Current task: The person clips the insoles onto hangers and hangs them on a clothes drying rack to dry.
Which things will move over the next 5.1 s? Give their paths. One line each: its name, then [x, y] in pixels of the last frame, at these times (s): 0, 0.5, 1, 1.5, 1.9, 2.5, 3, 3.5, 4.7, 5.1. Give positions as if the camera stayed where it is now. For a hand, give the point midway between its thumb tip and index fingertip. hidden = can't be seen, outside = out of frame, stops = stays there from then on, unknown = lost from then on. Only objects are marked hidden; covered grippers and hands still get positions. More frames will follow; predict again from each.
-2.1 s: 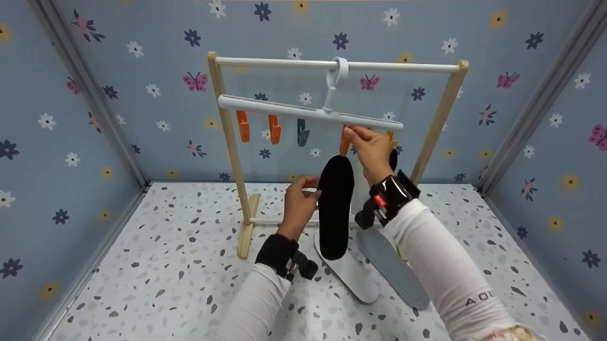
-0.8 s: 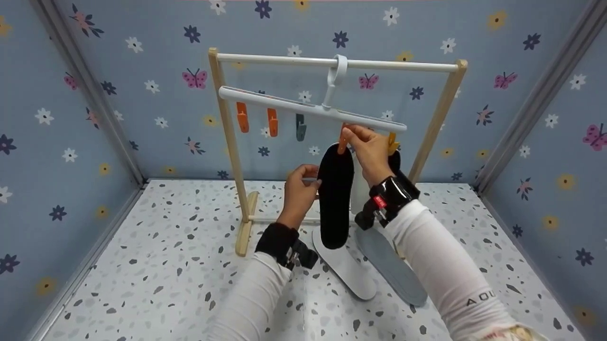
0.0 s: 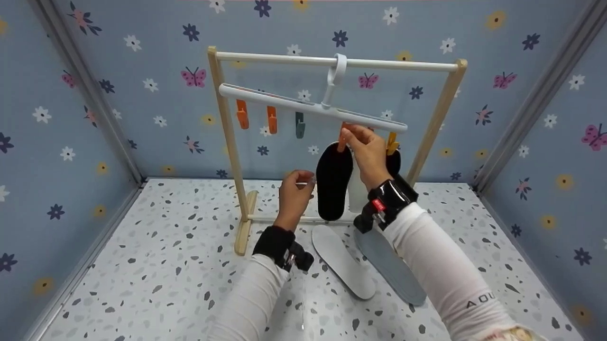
left hand: [308, 174] [304, 197] [302, 220] [299, 232] [293, 236] [296, 240] [297, 244] [296, 242] [285, 154] [286, 132]
right hand: [336, 125] [338, 129] [345, 137] [351, 161] [341, 216] [341, 254] [339, 259] [338, 261] [335, 259] [332, 257]

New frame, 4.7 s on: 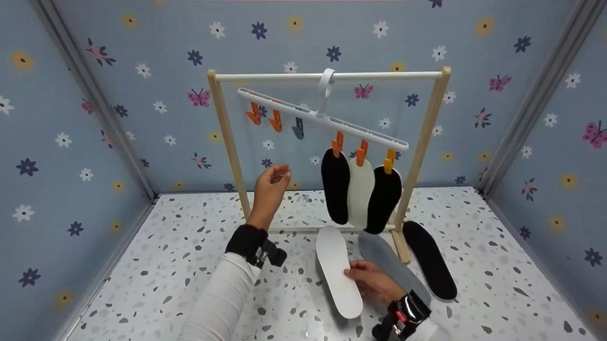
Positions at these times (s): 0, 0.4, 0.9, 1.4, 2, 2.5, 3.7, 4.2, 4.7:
white insole: [338, 271] [334, 270] [328, 265] [326, 265] [322, 256] [322, 248] [317, 221] [314, 213] [310, 209]
left hand: [284, 165] [284, 145] [287, 134] [287, 118] [290, 114] [288, 116] [293, 123] stops
right hand: [337, 266] [334, 265] [328, 260] [326, 260] [322, 253] [323, 245] [320, 222] [317, 216] [312, 212]

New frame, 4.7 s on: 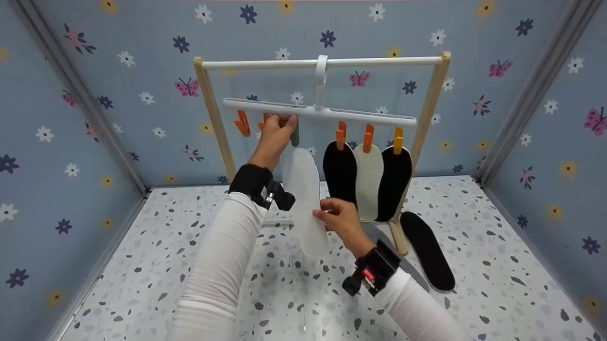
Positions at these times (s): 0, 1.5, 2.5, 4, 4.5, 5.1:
white insole: [305, 204] [305, 197] [306, 191] [309, 175] [302, 182] [294, 180]
left hand: [288, 114] [290, 115] [290, 118] [293, 131] [289, 139] [276, 145]
right hand: [307, 206] [306, 199] [316, 210] [357, 226] [371, 237] [387, 245]

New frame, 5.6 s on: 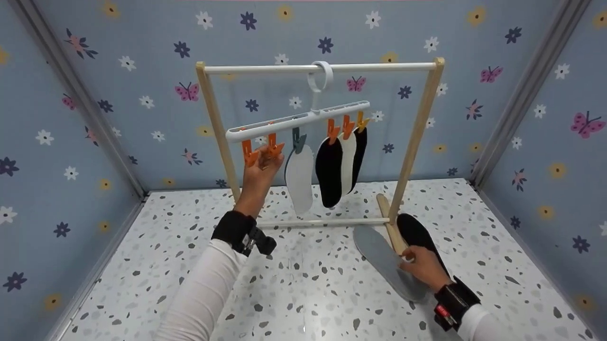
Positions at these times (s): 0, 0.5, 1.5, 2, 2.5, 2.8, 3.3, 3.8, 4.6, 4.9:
gray insole: [388, 262] [388, 264] [388, 271] [386, 273] [370, 269] [354, 264] [328, 248] [309, 234] [299, 223] [297, 221]
left hand: [271, 146] [270, 141] [269, 143] [272, 138] [269, 132] [267, 130] stops
right hand: [394, 256] [394, 261] [393, 269] [389, 269] [377, 267] [361, 263] [336, 254] [318, 242] [307, 233] [304, 231]

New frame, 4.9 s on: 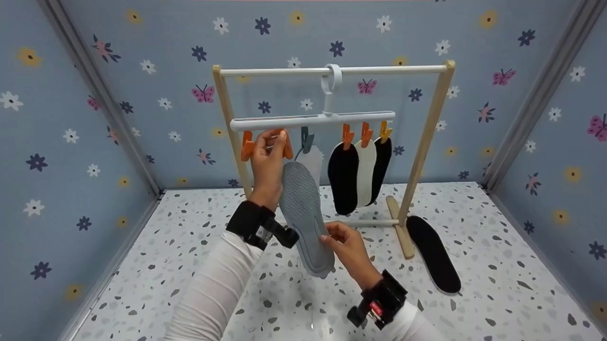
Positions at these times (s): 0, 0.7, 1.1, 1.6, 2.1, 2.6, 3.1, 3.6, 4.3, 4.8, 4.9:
gray insole: [306, 218] [305, 213] [304, 207] [303, 204] [299, 194] [298, 193] [291, 191] [287, 188] stops
left hand: [276, 129] [275, 130] [275, 131] [276, 132] [276, 133] [276, 135] [275, 145] [271, 163] [259, 180] [246, 184] [244, 184]
right hand: [313, 229] [314, 224] [313, 220] [313, 221] [328, 234] [355, 242] [392, 244] [432, 247] [432, 253] [438, 256] [436, 258]

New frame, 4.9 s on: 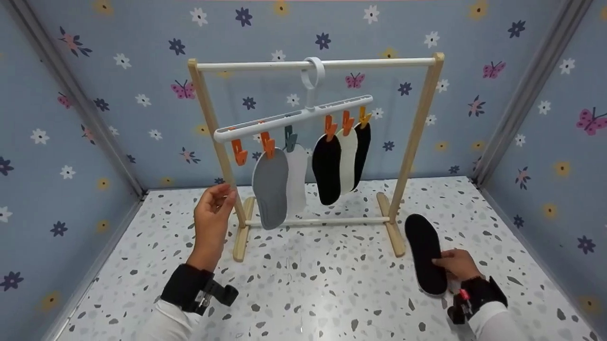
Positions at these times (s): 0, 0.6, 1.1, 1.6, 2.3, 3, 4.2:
black insole: [426, 254] [427, 263] [419, 264] [390, 261] [350, 261] [328, 261] [293, 255]
left hand: [225, 185] [219, 182] [223, 168] [226, 156] [225, 151] [233, 144] [235, 141]
right hand: [427, 256] [427, 264] [419, 265] [394, 261] [357, 261] [336, 259] [303, 255]

